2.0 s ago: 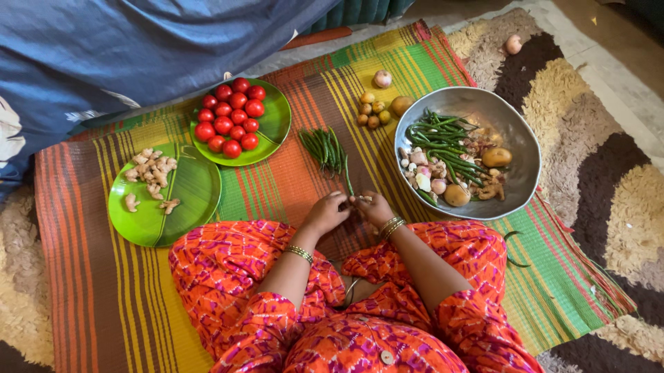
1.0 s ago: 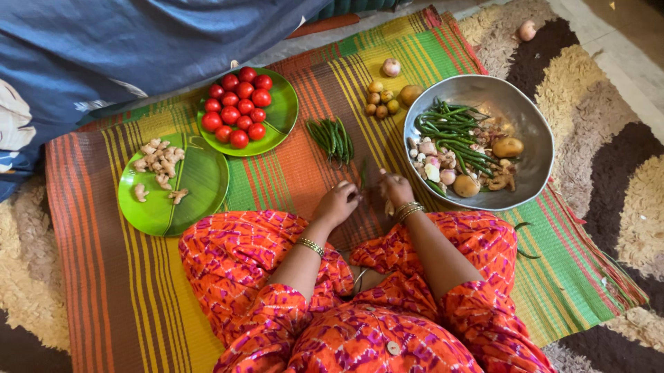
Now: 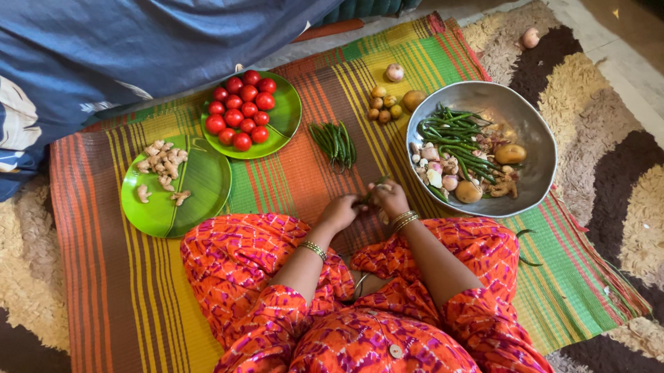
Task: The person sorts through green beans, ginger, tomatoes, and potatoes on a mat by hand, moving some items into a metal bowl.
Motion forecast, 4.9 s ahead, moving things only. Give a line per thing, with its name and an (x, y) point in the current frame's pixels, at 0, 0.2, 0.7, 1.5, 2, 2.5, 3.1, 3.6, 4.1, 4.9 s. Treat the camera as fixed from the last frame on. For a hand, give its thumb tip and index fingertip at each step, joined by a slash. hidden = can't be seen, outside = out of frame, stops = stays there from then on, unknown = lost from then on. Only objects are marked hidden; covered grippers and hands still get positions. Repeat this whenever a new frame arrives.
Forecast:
small beige cloth: (381, 202) (395, 195) (387, 192) (383, 194) (455, 163) (444, 169) (432, 176) (373, 193) stops
green bean: (370, 194) (364, 199) (315, 144) (323, 141) (323, 145) (317, 148) stops
green bean: hidden hidden hidden hidden hidden hidden hidden (354, 173) (344, 186) (355, 186)
left hand: (364, 205)/(365, 206) (357, 209)/(357, 212) (327, 154)/(324, 154) (336, 153)/(324, 149) (336, 163)/(322, 152) (328, 168)/(316, 156) (339, 186)/(331, 168) (361, 181)/(367, 182) (332, 168)/(338, 172) (347, 173)/(353, 174)
right hand: (368, 187)/(371, 190) (395, 171)/(393, 173) (377, 184)/(379, 190) (372, 190)/(375, 190) (445, 155)/(444, 153) (448, 182)/(461, 182) (428, 166)/(424, 163) (365, 190)/(366, 187) (358, 197)/(360, 194) (364, 198)/(366, 196)

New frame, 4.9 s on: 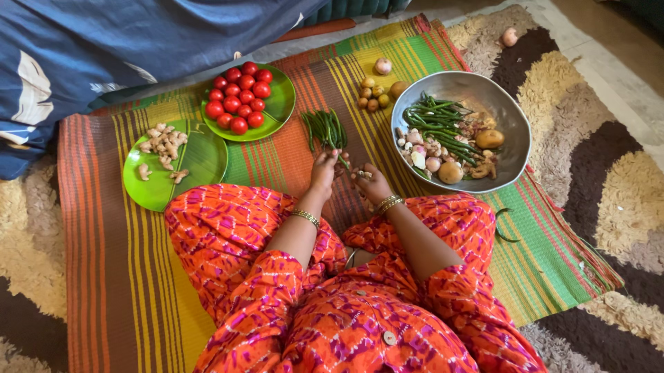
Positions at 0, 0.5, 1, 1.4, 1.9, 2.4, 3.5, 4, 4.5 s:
small beige cloth: (362, 175) (369, 175) (375, 184) (378, 163) (351, 157) (365, 164) (378, 163) (352, 172) (383, 160)
green bean: (344, 164) (343, 162) (372, 166) (331, 164) (349, 141) (371, 147) (359, 157) (358, 148) (361, 159)
left hand: (336, 150)/(342, 152) (345, 149)/(344, 155) (361, 178)/(363, 173) (335, 170)/(338, 171) (340, 164)/(344, 159) (351, 168)/(355, 167) (344, 166)/(348, 176) (345, 165)/(348, 161) (351, 169)/(348, 173)
right hand: (352, 176)/(355, 174) (358, 174)/(360, 176) (370, 166)/(369, 167) (382, 137)/(381, 138) (350, 154)/(359, 139) (363, 149)/(361, 146) (374, 143)/(372, 146) (342, 161)/(342, 160) (380, 141)/(378, 141)

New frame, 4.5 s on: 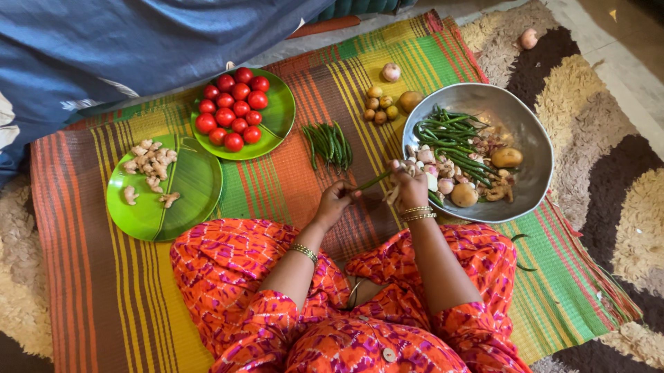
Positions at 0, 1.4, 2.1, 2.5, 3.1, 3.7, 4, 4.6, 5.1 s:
small beige cloth: (397, 184) (409, 177) (371, 192) (404, 180) (370, 198) (380, 192) (359, 199) (411, 176) (365, 197)
green bean: (372, 181) (364, 165) (373, 170) (364, 180) (374, 169) (355, 172) (355, 172) (362, 183) (361, 168)
left hand: (360, 193)/(357, 196) (354, 188)/(351, 196) (354, 193)/(350, 196) (354, 191)/(347, 197) (358, 194)/(356, 198) (342, 185)/(345, 192) (346, 184)/(355, 189) (356, 198)/(354, 203) (352, 191)/(356, 189)
right hand: (394, 163)/(392, 162) (420, 152)/(412, 152) (365, 174)/(369, 182) (408, 157)/(404, 158) (362, 183)/(362, 183) (381, 167)/(380, 160) (344, 193)/(342, 178) (413, 154)/(412, 145) (351, 192)/(347, 186)

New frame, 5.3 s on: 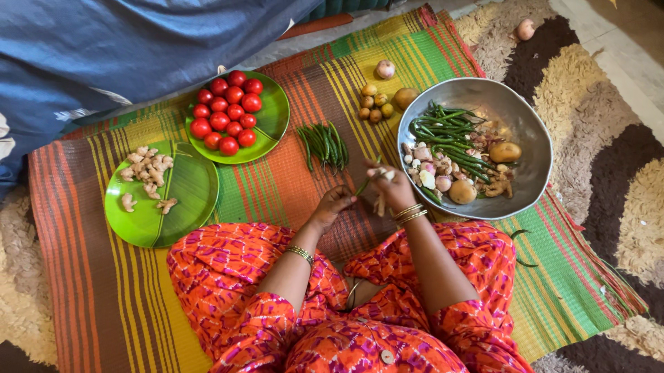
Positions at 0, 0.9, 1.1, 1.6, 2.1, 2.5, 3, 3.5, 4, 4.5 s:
small beige cloth: (381, 189) (379, 190) (393, 182) (361, 197) (387, 182) (381, 187) (360, 198) (361, 194) (397, 171) (399, 171)
green bean: (368, 178) (369, 177) (368, 183) (362, 168) (370, 193) (349, 168) (363, 177) (367, 167) (374, 187) (360, 177)
right hand: (369, 177)/(365, 168) (365, 179)/(361, 169) (384, 164)/(382, 151) (346, 191)/(349, 189) (375, 174)/(374, 166) (369, 179)/(369, 172) (350, 192)/(355, 188) (355, 191)/(358, 183) (387, 159)/(394, 160) (388, 162)/(391, 160)

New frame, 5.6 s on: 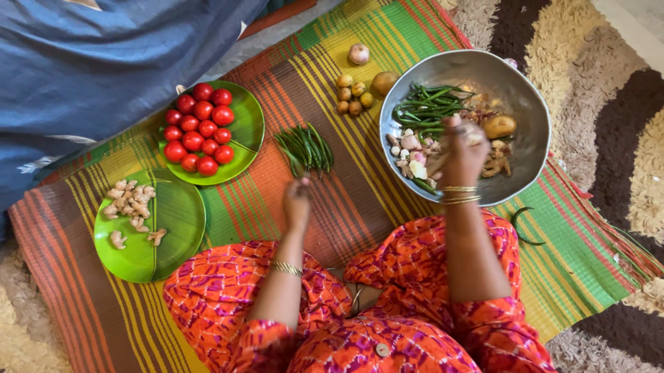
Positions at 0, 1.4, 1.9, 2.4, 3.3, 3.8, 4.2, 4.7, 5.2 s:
small beige cloth: (462, 142) (465, 139) (479, 143) (361, 195) (378, 193) (388, 176) (355, 196) (376, 184) (401, 169)
green bean: hidden hidden (485, 112) (352, 158) (364, 199) (330, 175) (340, 174) (371, 175) (383, 199)
left hand: (306, 182)/(311, 182) (290, 164)/(288, 160) (286, 170)/(281, 162) (341, 201)/(344, 196) (355, 218)/(356, 232) (343, 206)/(344, 216) (351, 210)/(353, 214) (368, 223)/(366, 222) (374, 226)/(363, 230)
right hand: (455, 121)/(450, 126) (459, 147)/(469, 136) (470, 125)/(475, 124) (353, 176)/(349, 174) (361, 185)/(354, 178) (388, 153)/(387, 143) (340, 195)/(339, 192) (375, 171)/(368, 179) (398, 156)/(398, 163)

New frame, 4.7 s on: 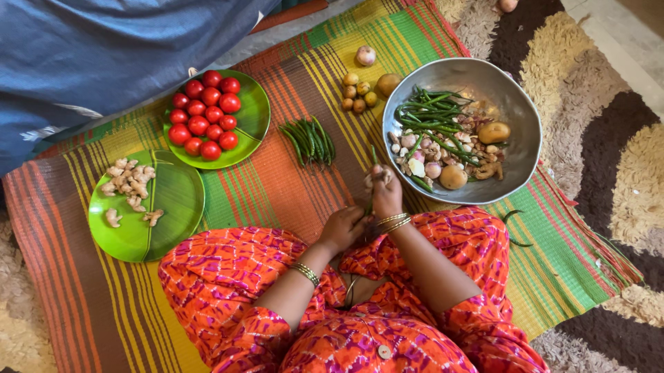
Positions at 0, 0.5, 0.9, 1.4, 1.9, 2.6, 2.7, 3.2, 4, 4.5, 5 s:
small beige cloth: (378, 180) (404, 166) (408, 170) (338, 193) (345, 187) (352, 191) (353, 191) (358, 186) (361, 174) (348, 191) (365, 185)
green bean: (373, 171) (384, 194) (336, 176) (326, 170) (339, 168) (355, 170) (357, 172) (366, 175) (330, 172) (343, 164) (368, 161)
left hand: (368, 217)/(364, 217) (373, 221)/(361, 225) (347, 204)/(348, 216) (339, 198)/(345, 197) (345, 196)/(350, 197) (348, 204)/(353, 192) (350, 205)/(354, 194) (353, 206)/(356, 197) (338, 196)/(346, 203) (351, 210)/(352, 207) (356, 211)/(359, 209)
right hand: (377, 167)/(370, 174) (402, 153)/(401, 160) (426, 143)/(418, 147) (336, 192)/(335, 178) (338, 185)/(339, 183) (351, 185)/(347, 184) (355, 184)/(348, 185) (361, 179)/(354, 178) (361, 164)/(361, 156) (343, 194)/(345, 187) (364, 179)/(359, 177)

